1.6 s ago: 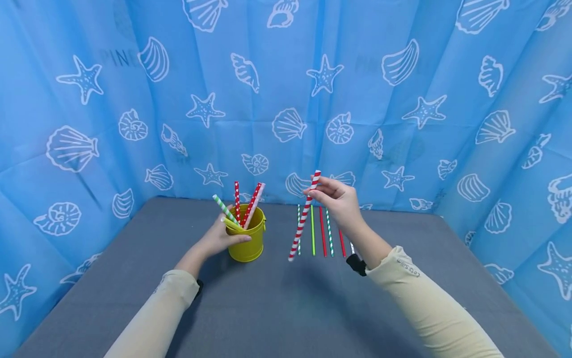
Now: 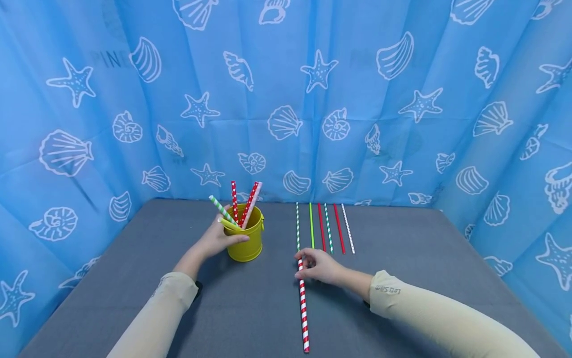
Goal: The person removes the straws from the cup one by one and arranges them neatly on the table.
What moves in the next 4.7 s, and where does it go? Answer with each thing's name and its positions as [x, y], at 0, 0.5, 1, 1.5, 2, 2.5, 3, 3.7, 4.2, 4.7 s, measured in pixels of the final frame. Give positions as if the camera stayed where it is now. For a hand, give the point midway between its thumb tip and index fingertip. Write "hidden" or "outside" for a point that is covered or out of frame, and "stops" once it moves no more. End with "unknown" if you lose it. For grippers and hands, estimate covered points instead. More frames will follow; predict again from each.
pale pink patterned straw: [252, 207] [252, 207] [252, 207] [252, 207] [252, 207] [252, 207] [252, 206] [259, 204] [269, 200] [276, 196]
right hand: [301, 267] [303, 281] [303, 288] [301, 265] [286, 219] [268, 198] [260, 195] [268, 192] [278, 184] [291, 177]

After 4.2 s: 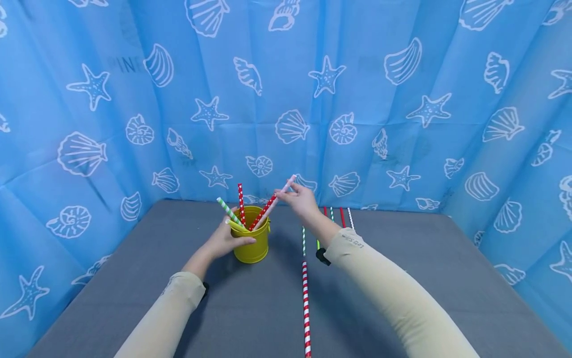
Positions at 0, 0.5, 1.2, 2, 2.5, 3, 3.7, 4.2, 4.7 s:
pale pink patterned straw: [275, 202] [283, 198] [316, 206] [326, 258] [329, 287] [327, 307] stops
right hand: [285, 187] [298, 179] [325, 179] [329, 223] [327, 253] [323, 272] [326, 290] stops

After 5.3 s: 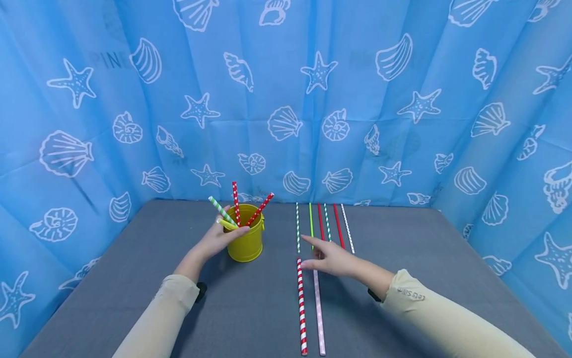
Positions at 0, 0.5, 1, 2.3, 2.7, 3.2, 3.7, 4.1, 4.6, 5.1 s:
red straw with small white dots: [260, 210] [260, 210] [260, 210] [268, 208] [276, 203] [294, 196] [323, 224] [333, 243] [338, 266] [338, 280]
right hand: [307, 251] [285, 215] [276, 201] [281, 193] [296, 182] [319, 173] [335, 190] [332, 209] [336, 232] [335, 247]

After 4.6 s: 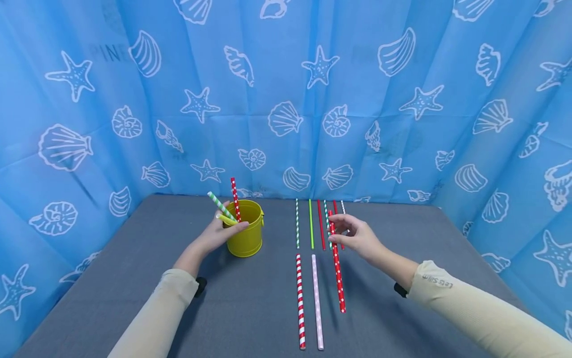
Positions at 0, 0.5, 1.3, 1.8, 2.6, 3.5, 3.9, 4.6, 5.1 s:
red straw with small white dots: [337, 263] [337, 276] [334, 301] stops
thick yellow straw: [230, 221] [230, 221] [230, 221] [230, 221] [230, 221] [230, 221] [230, 221] [240, 220] [261, 208]
right hand: [335, 229] [335, 244] [328, 265] [326, 271] [331, 274] [271, 226] [232, 221] [240, 217] [272, 194]

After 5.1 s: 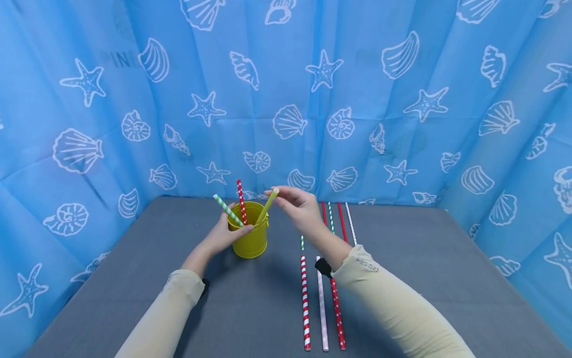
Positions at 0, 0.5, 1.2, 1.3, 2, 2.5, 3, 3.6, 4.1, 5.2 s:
thick yellow straw: [265, 209] [292, 200] [333, 231] [337, 235] [352, 266] [354, 282] [353, 299] [351, 303] [349, 301] [343, 316]
right hand: [276, 195] [309, 175] [335, 190] [339, 197] [348, 229] [347, 245] [344, 262] [343, 270] [346, 278] [303, 236]

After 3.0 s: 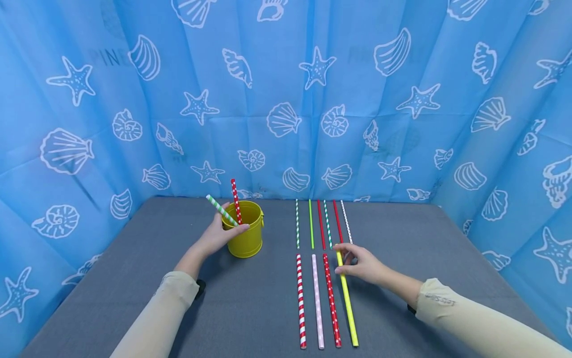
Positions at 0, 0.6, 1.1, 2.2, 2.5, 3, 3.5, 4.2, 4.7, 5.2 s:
thick green-and-white striped straw: [222, 211] [222, 211] [222, 211] [222, 211] [222, 211] [222, 211] [213, 214] [252, 208] [265, 197] [291, 185]
right hand: [339, 259] [338, 268] [341, 275] [298, 235] [260, 216] [220, 200] [214, 207] [255, 207] [272, 191] [304, 171]

